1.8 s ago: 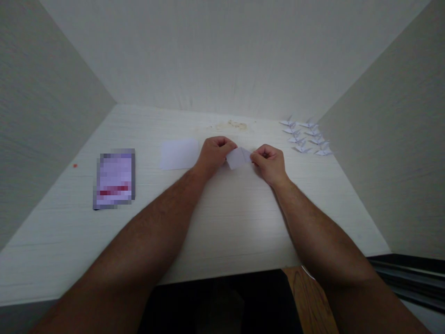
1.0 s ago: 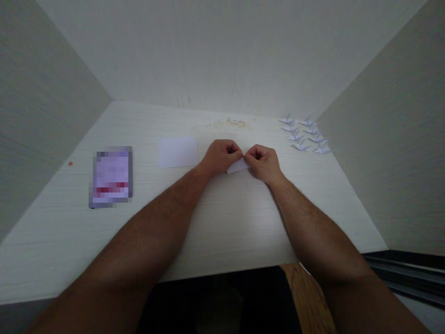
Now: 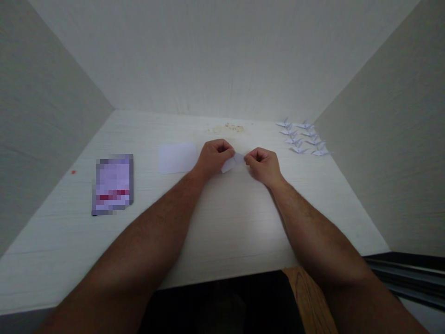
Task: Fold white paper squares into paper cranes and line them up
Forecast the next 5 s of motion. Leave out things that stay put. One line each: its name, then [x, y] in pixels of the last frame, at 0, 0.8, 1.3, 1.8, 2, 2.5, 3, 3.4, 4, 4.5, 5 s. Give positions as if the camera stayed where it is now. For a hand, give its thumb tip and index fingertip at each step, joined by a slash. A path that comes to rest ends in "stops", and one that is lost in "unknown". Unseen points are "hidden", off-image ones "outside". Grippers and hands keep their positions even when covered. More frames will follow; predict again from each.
folded white paper square: [234, 162] [236, 162] [237, 163] [244, 144] [245, 154] [243, 159] [244, 160] [238, 162] [236, 163] [237, 165] [239, 166]
left hand: [236, 151]/[232, 155] [237, 153]/[232, 155] [241, 154]/[239, 152] [238, 150]/[232, 150] [240, 154]/[235, 155] [237, 156]/[237, 159] [236, 157]/[234, 160] [233, 156]/[232, 158] [234, 154]/[231, 157] [239, 156]/[235, 159] [242, 159]/[237, 162]
right hand: [245, 157]/[248, 162] [248, 156]/[253, 160] [246, 156]/[250, 160] [253, 146]/[247, 155] [250, 148]/[248, 154] [245, 154]/[246, 157] [245, 156]/[245, 158] [244, 158]/[240, 153] [247, 162]/[243, 160] [248, 162]/[242, 160] [245, 159]/[243, 156]

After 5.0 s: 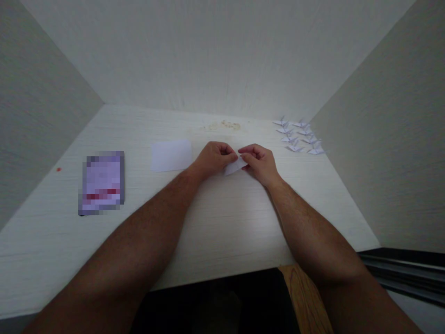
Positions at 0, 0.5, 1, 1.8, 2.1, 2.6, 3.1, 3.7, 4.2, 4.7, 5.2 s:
left hand: [239, 157]/[233, 160] [238, 158]/[234, 159] [233, 152]/[229, 154] [237, 158]/[233, 159] [234, 155]/[231, 157] [232, 154]/[228, 156] [232, 152]/[229, 155] [234, 154]/[231, 155] [238, 159]/[234, 161] [231, 149]/[228, 151] [237, 155]/[233, 158]
right hand: [241, 157]/[239, 154] [239, 157]/[243, 161] [248, 153]/[252, 156] [241, 156]/[243, 161] [243, 156]/[246, 160] [243, 155]/[246, 160] [242, 153]/[247, 160] [243, 155]/[247, 159] [239, 158]/[242, 162] [249, 146]/[250, 151] [241, 155]/[244, 160]

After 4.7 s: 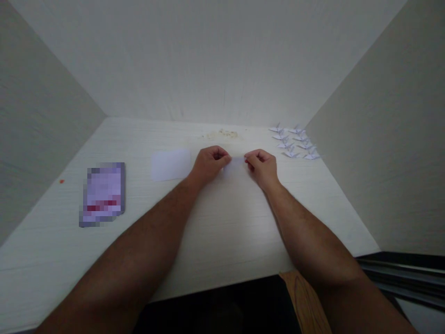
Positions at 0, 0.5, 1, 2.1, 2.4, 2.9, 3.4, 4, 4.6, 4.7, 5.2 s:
folded white paper square: [234, 166] [231, 173] [233, 172] [235, 161] [234, 162] [235, 156] [235, 157] [239, 159] stops
left hand: [229, 157]/[226, 159] [235, 162]/[231, 165] [235, 163]/[231, 166] [229, 156]/[230, 155] [232, 159]/[233, 157] [238, 170]/[237, 153] [235, 168]/[237, 152] [236, 166]/[239, 155] [232, 155]/[227, 156] [233, 156]/[228, 156] [235, 162]/[232, 158]
right hand: [246, 154]/[248, 158] [239, 162]/[242, 166] [238, 163]/[241, 166] [236, 164]/[238, 163] [234, 164]/[236, 164] [235, 162]/[236, 162] [235, 161]/[236, 161] [239, 163]/[239, 162] [241, 164]/[238, 159] [240, 162]/[238, 159] [234, 164]/[233, 160]

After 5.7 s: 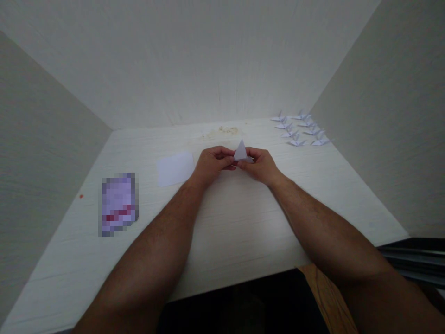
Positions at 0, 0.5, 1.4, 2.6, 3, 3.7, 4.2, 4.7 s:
folded white paper square: [241, 153] [241, 154] [239, 153] [235, 154] stops
left hand: [237, 160]/[234, 157] [237, 156]/[233, 154] [235, 156]/[231, 145] [238, 162]/[229, 153] [237, 158]/[227, 154] [236, 158]/[229, 155] [236, 158]/[231, 147] [236, 155]/[231, 152]

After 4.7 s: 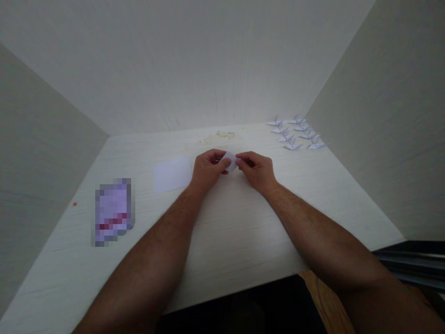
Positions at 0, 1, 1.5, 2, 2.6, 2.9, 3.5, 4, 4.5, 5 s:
left hand: [233, 160]/[229, 157] [235, 163]/[232, 162] [235, 163]/[232, 162] [234, 162]/[230, 156] [236, 165]/[235, 161] [235, 167]/[234, 158] [234, 162]/[230, 166] [233, 164]/[228, 168] [232, 161]/[227, 164] [230, 158]/[224, 160]
right hand: [237, 162]/[235, 158] [235, 162]/[237, 162] [236, 163]/[234, 159] [235, 163]/[233, 159] [234, 163]/[236, 163] [237, 163]/[240, 165] [240, 157]/[244, 159] [238, 160]/[240, 161] [236, 163]/[242, 166] [238, 162]/[243, 165]

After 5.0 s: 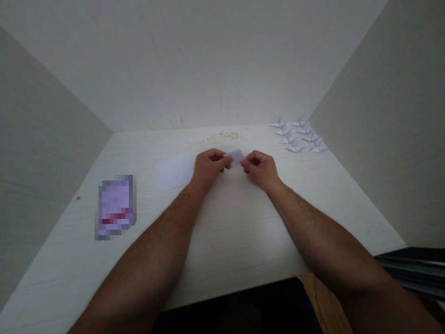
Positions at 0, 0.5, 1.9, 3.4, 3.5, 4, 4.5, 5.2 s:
folded white paper square: [234, 158] [235, 158] [233, 159] [233, 164] [233, 164] [233, 165] [231, 168] [232, 169]
left hand: [232, 157]/[227, 159] [231, 159]/[227, 160] [236, 161]/[230, 163] [233, 161]/[227, 162] [233, 161]/[227, 161] [239, 165]/[233, 165] [235, 162]/[229, 164] [236, 162]/[232, 163]
right hand: [241, 162]/[245, 165] [240, 161]/[245, 164] [239, 163]/[243, 166] [236, 166]/[243, 171] [236, 166]/[243, 171] stops

